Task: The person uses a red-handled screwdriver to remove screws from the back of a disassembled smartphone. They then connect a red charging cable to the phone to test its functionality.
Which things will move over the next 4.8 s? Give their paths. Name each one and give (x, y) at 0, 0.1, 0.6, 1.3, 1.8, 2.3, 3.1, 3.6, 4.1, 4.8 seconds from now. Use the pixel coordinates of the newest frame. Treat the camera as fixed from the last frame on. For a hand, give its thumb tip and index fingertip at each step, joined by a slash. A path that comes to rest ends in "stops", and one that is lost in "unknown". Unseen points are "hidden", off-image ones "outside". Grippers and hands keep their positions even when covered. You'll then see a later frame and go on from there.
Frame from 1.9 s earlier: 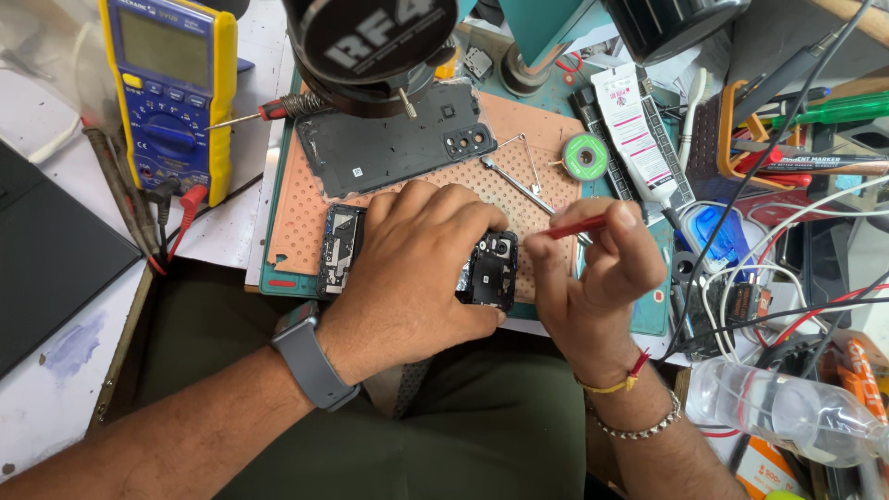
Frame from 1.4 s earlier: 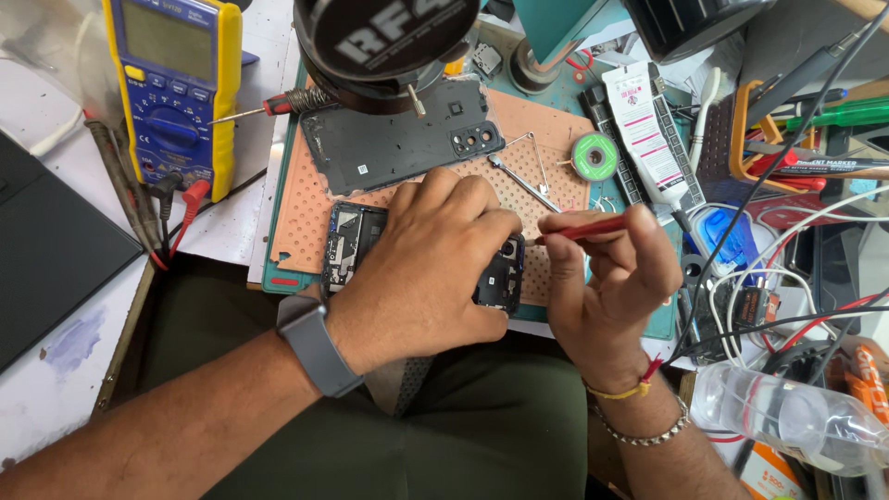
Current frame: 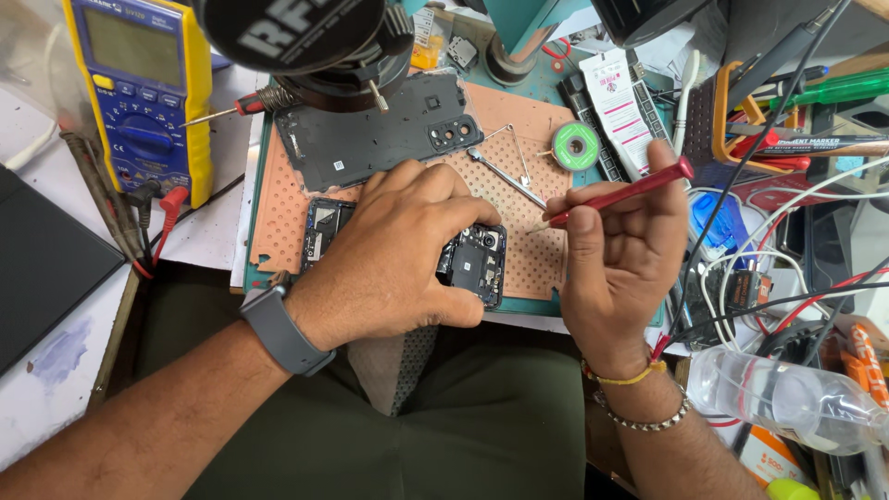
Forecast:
red-handled screwdriver: (611, 197) (601, 206) (593, 217) (582, 200) (572, 182) (571, 184) (565, 187) (562, 191) (563, 198) (582, 183)
right hand: (579, 213)/(649, 162) (562, 223)/(597, 186) (551, 223)/(573, 208) (548, 210)/(566, 195) (543, 193)/(552, 177) (538, 189)/(548, 171) (529, 194)/(539, 184) (527, 198)/(534, 177) (531, 211)/(536, 198) (565, 197)/(547, 207)

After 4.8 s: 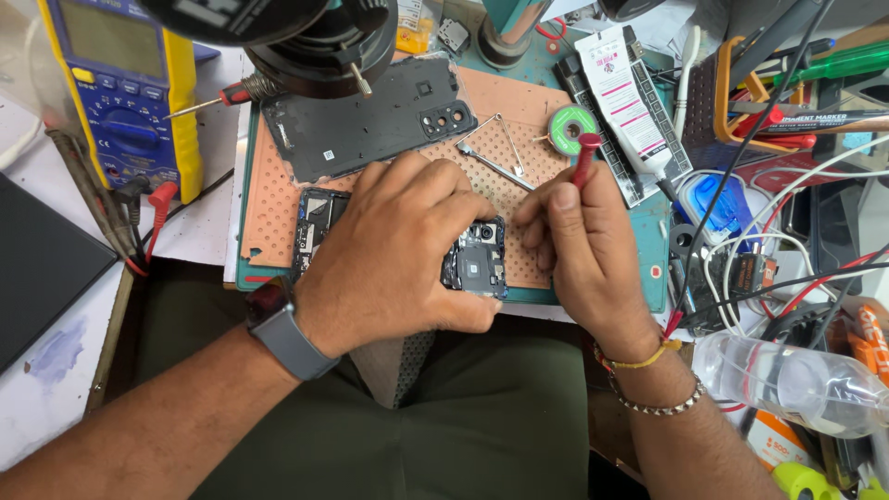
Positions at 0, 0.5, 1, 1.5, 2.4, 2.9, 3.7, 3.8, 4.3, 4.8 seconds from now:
red-handled screwdriver: (581, 174) (617, 195) (588, 194) (593, 195) (608, 207) (623, 206) (539, 327) (532, 338) (590, 255) (586, 229)
left hand: (485, 311)/(482, 217) (482, 307)/(481, 221) (477, 308)/(478, 225) (479, 311)/(475, 226) (473, 312)/(470, 231) (471, 311)/(470, 228) (466, 305)/(464, 225) (463, 302)/(462, 226) (461, 307)/(463, 224) (466, 312)/(464, 231)
right hand: (563, 188)/(544, 200) (596, 190)/(586, 166) (552, 197)/(646, 144) (550, 202)/(630, 149) (562, 210)/(591, 199) (571, 209)/(643, 183) (489, 271)/(528, 278) (486, 271)/(517, 284) (539, 244)/(599, 244) (538, 225)/(622, 186)

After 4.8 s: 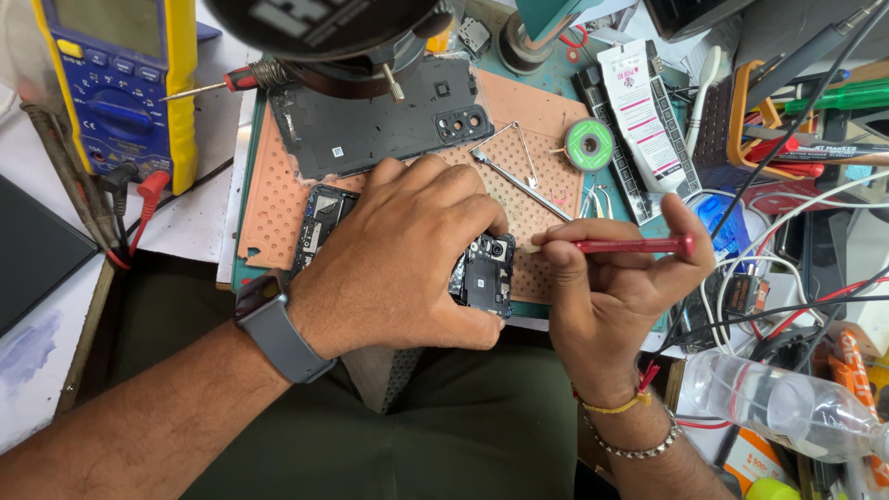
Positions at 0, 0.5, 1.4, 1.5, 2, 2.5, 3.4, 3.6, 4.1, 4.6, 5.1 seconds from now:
red-handled screwdriver: (611, 246) (531, 236) (635, 186) (654, 197) (608, 227) (587, 230) (585, 232) (571, 255) (599, 221) (606, 233) (626, 211)
right hand: (561, 238)/(651, 203) (519, 261)/(528, 250) (614, 200)/(607, 177) (625, 203)/(644, 176) (551, 229)/(659, 205) (546, 243)/(646, 199) (552, 243)/(649, 206) (530, 252)/(626, 233) (560, 230)/(670, 189) (574, 239)/(695, 213) (600, 223)/(719, 188)

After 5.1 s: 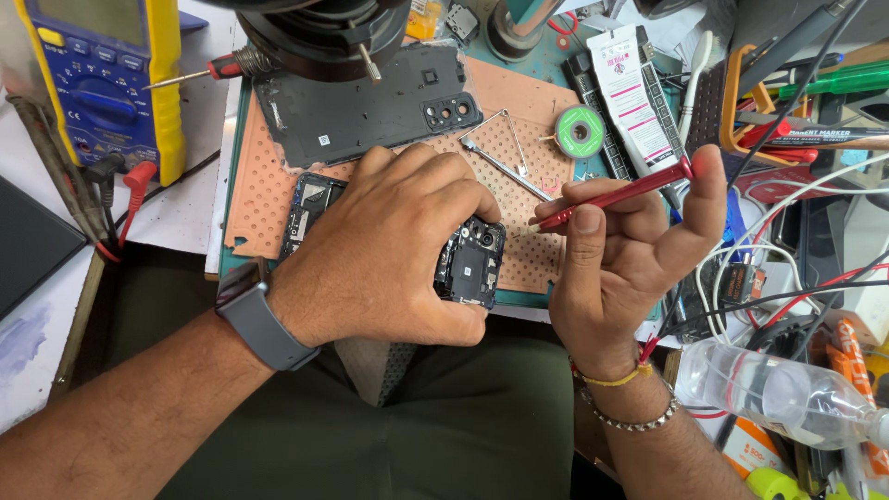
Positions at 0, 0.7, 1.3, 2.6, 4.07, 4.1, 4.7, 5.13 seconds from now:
red-handled screwdriver: (611, 197) (617, 190) (611, 182) (590, 186) (584, 179) (585, 177) (554, 158) (543, 167)
black inner cover plate with foil sheet: (468, 267) (476, 255) (427, 237) (378, 91) (350, 122) stops
thin silver metal rod tool: (525, 183) (525, 183) (525, 183) (525, 183) (525, 183) (525, 183) (552, 216) (621, 260)
left hand: (464, 317)/(476, 225) (482, 311)/(487, 210) (429, 295)/(440, 184) (409, 163)/(401, 134) (422, 197)/(416, 177) (423, 197)/(419, 175) (413, 134)/(431, 108) (391, 317)/(446, 226)
right hand: (586, 210)/(702, 172) (596, 204)/(706, 160) (598, 200)/(701, 158) (574, 202)/(679, 157) (576, 202)/(681, 151) (577, 201)/(682, 150) (564, 200)/(577, 157) (563, 204)/(578, 177)

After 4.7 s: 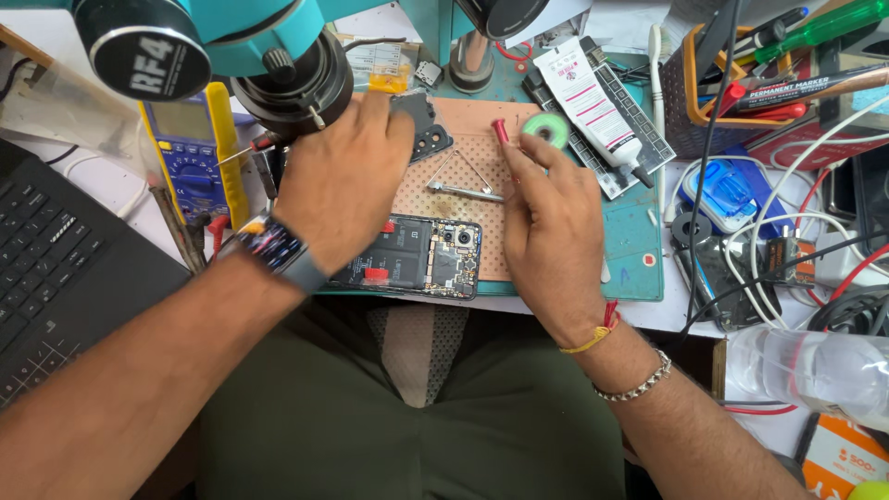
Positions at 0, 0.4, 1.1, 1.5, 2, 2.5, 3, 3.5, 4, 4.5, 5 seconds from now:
disassembled smartphone: (390, 253) (389, 251) (457, 283) (492, 325) (499, 335) (504, 334) (506, 335) (502, 337) stops
left hand: (384, 159)/(391, 137) (380, 299)/(404, 219) (483, 347)/(423, 267) (484, 341)/(491, 288) (494, 354)/(488, 301) (500, 365)/(489, 311) (502, 369)/(489, 316) (492, 357)/(491, 301) (495, 359)/(494, 310) (474, 327)/(494, 294) (475, 324)/(504, 293)
right hand: (511, 185)/(508, 147) (498, 186)/(502, 161) (530, 280)/(515, 250) (540, 309)/(551, 293) (536, 319)/(546, 304) (536, 322)/(542, 303) (540, 330)/(546, 320) (551, 323)/(565, 265) (539, 323)/(533, 300) (534, 313)/(523, 281) (536, 310)/(533, 289)

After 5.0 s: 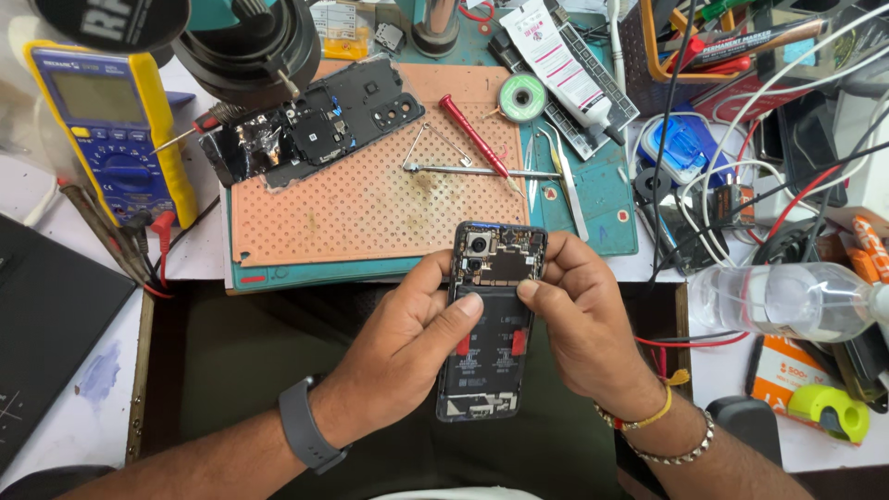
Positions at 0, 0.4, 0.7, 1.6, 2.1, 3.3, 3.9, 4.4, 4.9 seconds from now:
disassembled smartphone: (490, 321) (491, 297) (486, 290) (469, 304) (426, 308) (441, 350) (445, 284) (458, 275) (467, 248)
red charging cable: (694, 343) (694, 343) (694, 343) (694, 343) (694, 343) (609, 454) (684, 435) (694, 412) (749, 447)
left hand: (473, 303)/(494, 270) (473, 302)/(488, 266) (466, 299)/(480, 258) (452, 283)/(481, 272) (435, 266)/(451, 261) (446, 300)/(466, 297) (435, 259)/(436, 242) (445, 262)/(446, 240) (467, 247)/(463, 207)
right hand: (526, 284)/(520, 263) (529, 289)/(523, 231) (515, 300)/(514, 230) (504, 320)/(511, 254) outside/(866, 303) outside/(647, 440) (513, 405)/(508, 387) (539, 381)/(529, 359) (549, 372)/(540, 358)

